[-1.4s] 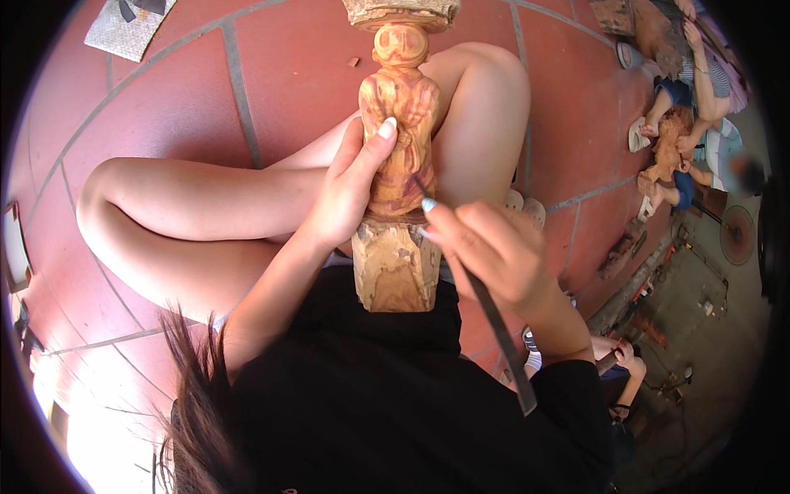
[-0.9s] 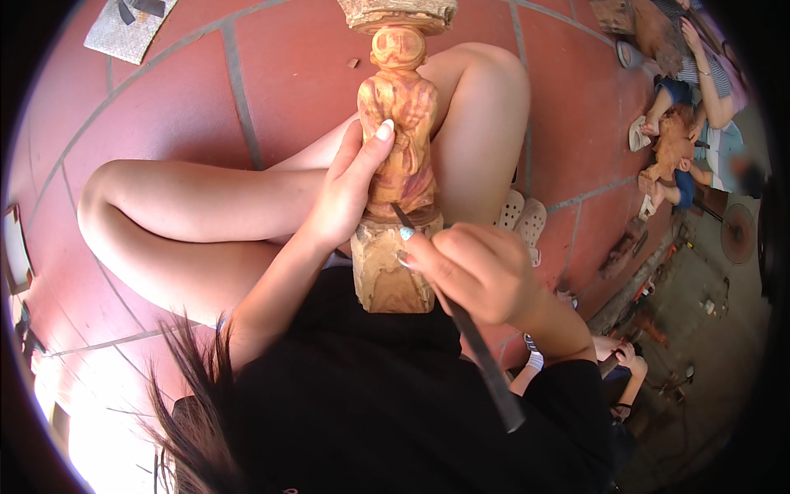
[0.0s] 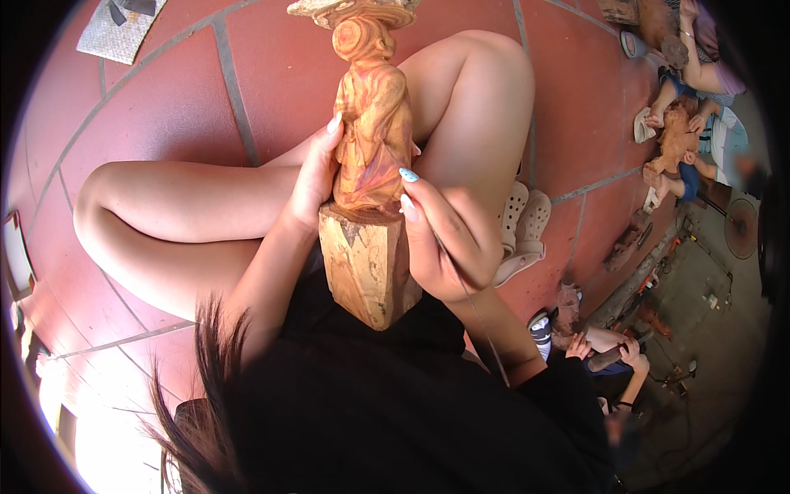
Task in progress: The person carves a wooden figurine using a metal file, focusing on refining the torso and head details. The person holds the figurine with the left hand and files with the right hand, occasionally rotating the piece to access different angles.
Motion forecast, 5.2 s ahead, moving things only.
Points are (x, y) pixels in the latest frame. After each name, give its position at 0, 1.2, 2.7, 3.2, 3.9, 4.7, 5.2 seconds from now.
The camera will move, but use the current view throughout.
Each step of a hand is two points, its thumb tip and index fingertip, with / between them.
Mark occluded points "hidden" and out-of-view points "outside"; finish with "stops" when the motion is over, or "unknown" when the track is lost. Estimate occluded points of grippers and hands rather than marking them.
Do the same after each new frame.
carved wooden figurine: (372, 161) (373, 160) (369, 160) (368, 160) (358, 152) stops
long flat metal file: (467, 290) (443, 273) (439, 269) (437, 267) (491, 122) (478, 84) (473, 94)
left hand: (334, 113)/(392, 113) (346, 113)/(399, 114) (341, 110)/(394, 110) (339, 109)/(390, 111) (315, 91)/(382, 92) (326, 89)/(374, 90) (323, 90)/(374, 89)
right hand: (409, 200)/(413, 175) (403, 210)/(402, 188) (400, 210)/(396, 187) (402, 207)/(398, 182) (456, 102)/(427, 84) (375, 101)/(372, 107) (365, 111)/(364, 116)

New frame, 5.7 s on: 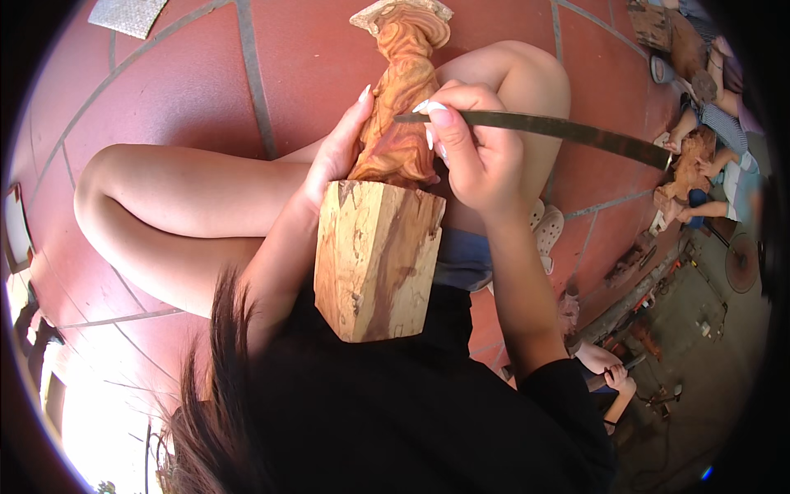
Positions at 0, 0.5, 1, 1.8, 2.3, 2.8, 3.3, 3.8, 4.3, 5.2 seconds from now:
long flat metal file: (536, 125) (524, 120) (526, 92) (534, 129) (539, 121) (539, 92) (533, 102) (548, 92) (558, 87) (596, 107)
left hand: (363, 90)/(411, 95) (351, 88)/(410, 96) (361, 89)/(422, 107) (360, 90)/(415, 97) (373, 98)/(422, 105) (382, 98)/(424, 114) (383, 97)/(422, 109) (394, 105)/(429, 108) (381, 103)/(428, 120) (411, 124)/(415, 127)
right hand: (428, 116)/(423, 118) (422, 120)/(413, 123) (435, 103)/(427, 105) (430, 129)/(421, 129) (449, 110)/(436, 114) (452, 100)/(438, 111) (443, 114)/(432, 123) (465, 97)/(450, 105) (468, 98)/(459, 105) (574, 85)/(547, 79)

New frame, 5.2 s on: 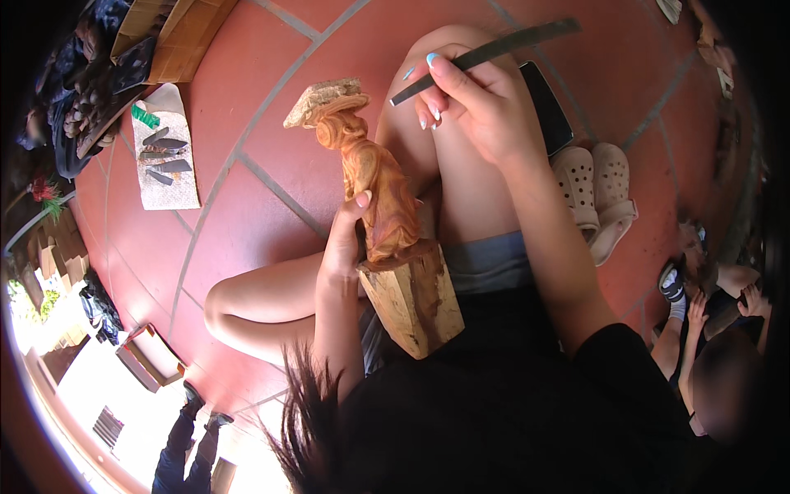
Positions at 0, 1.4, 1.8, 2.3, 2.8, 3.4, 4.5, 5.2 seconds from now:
carved wooden figurine: (386, 220) (393, 209) (392, 209) (387, 214) (385, 213) (411, 200) stops
long flat metal file: (481, 53) (455, 95) (435, 86) (423, 91) (448, 56) (470, 78) (450, 79) (482, 62)
left hand: (365, 193)/(395, 177) (413, 218)/(409, 182) (405, 215)/(409, 185) (393, 223)/(406, 191) (391, 226)/(403, 189) (441, 215)/(419, 174) (446, 209)/(419, 177) (442, 220)/(420, 174)
right hand: (437, 62)/(416, 80) (392, 162)/(399, 147) (382, 155)/(393, 142) (378, 167)/(384, 152) (383, 128)/(390, 118) (428, 141)/(424, 134) (420, 125)/(407, 112) (439, 110)/(432, 100)

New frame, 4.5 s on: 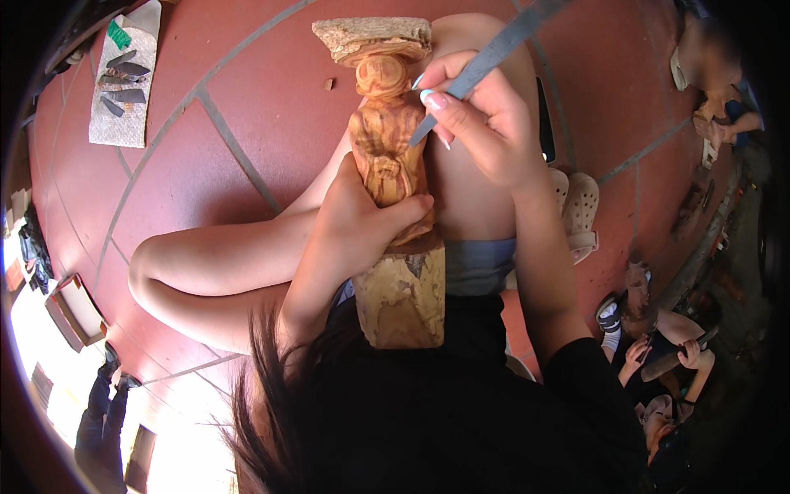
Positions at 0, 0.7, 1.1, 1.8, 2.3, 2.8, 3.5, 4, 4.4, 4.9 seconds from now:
carved wooden figurine: (393, 183) (386, 184) (382, 185) (377, 186) (373, 187) (374, 186) (331, 196) (294, 206) (281, 215) (295, 197)
long flat metal file: (485, 62) (525, 57) (513, 112) (500, 80) (522, 59) (488, 39) (525, 49) (466, 192) (400, 263) (412, 246)
left hand: (428, 200)/(401, 158) (421, 211)/(403, 155) (410, 211)/(393, 144) (398, 211)/(386, 143) (393, 210)/(389, 150) (390, 210)/(396, 160) (272, 209)/(358, 146) (195, 240)/(332, 135) (184, 243)/(328, 155) (215, 211)/(306, 141)
right hand: (434, 100)/(421, 82) (460, 91)/(454, 78) (437, 151)/(436, 144) (420, 133)/(418, 125) (436, 97)/(431, 92) (421, 83)/(421, 78) (474, 57)/(456, 55) (385, 210)/(381, 173) (328, 256)/(325, 238) (360, 222)/(338, 185)

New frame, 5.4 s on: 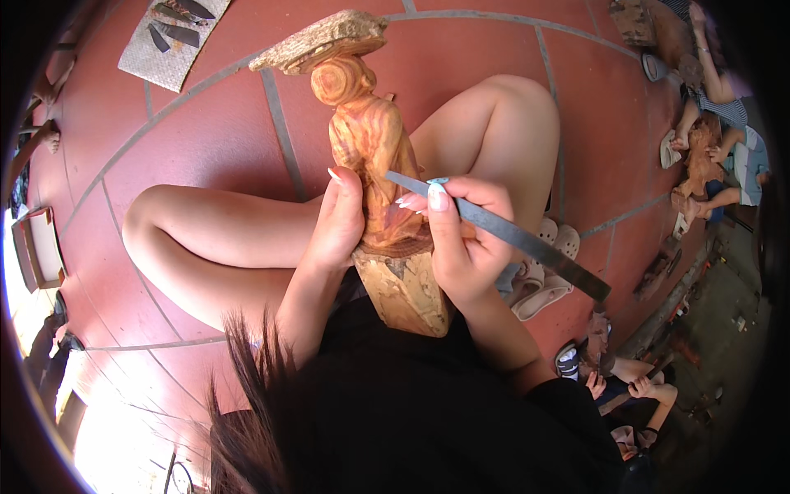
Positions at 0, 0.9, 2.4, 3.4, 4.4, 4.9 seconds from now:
carved wooden figurine: (383, 179) (382, 182) (391, 199) (397, 204) (390, 187) (397, 186)
long flat metal file: (501, 228) (501, 238) (500, 185) (513, 162) (512, 209) (523, 222)
left hand: (327, 162)/(394, 149) (333, 167)/(392, 154) (363, 144)/(408, 145) (367, 146)/(423, 162) (379, 149)/(381, 149) (346, 149)/(403, 152)
right hand: (429, 200)/(440, 186) (428, 203)/(436, 194) (399, 189)/(403, 186) (438, 168)/(433, 169) (447, 186)/(446, 172) (455, 196)/(456, 182)

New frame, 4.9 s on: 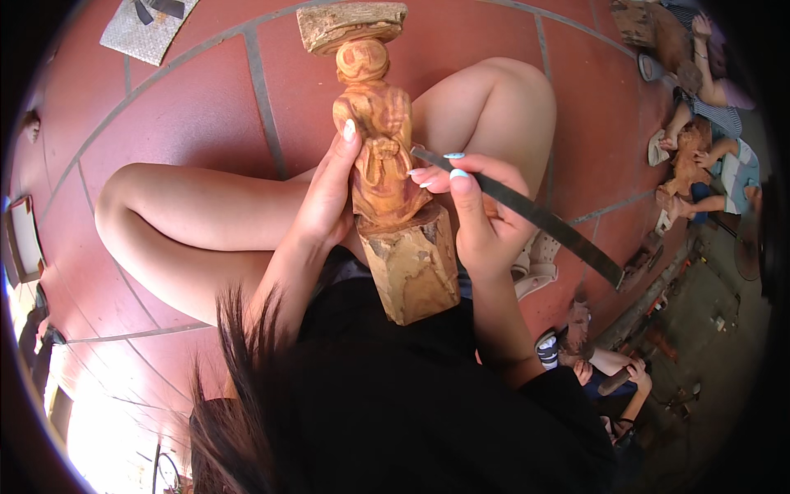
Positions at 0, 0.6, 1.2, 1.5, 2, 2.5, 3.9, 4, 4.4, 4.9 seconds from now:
long flat metal file: (523, 207) (478, 250) (478, 244) (496, 239) (479, 236) (487, 237) (486, 246) (476, 246) (471, 251) (467, 258)
left hand: (333, 123)/(392, 130) (355, 120)/(377, 112) (369, 117)/(383, 118) (364, 118)/(381, 116) (365, 119)/(380, 116) (361, 117)/(379, 115) (342, 124)/(394, 130) stops
right hand: (452, 177)/(453, 161) (421, 177)/(428, 176) (424, 172)/(434, 178) (430, 173)/(441, 178) (424, 172)/(434, 175) (423, 170)/(432, 172) (408, 181)/(423, 196) (403, 180)/(419, 193) (402, 185)/(420, 201) (403, 189)/(419, 203)

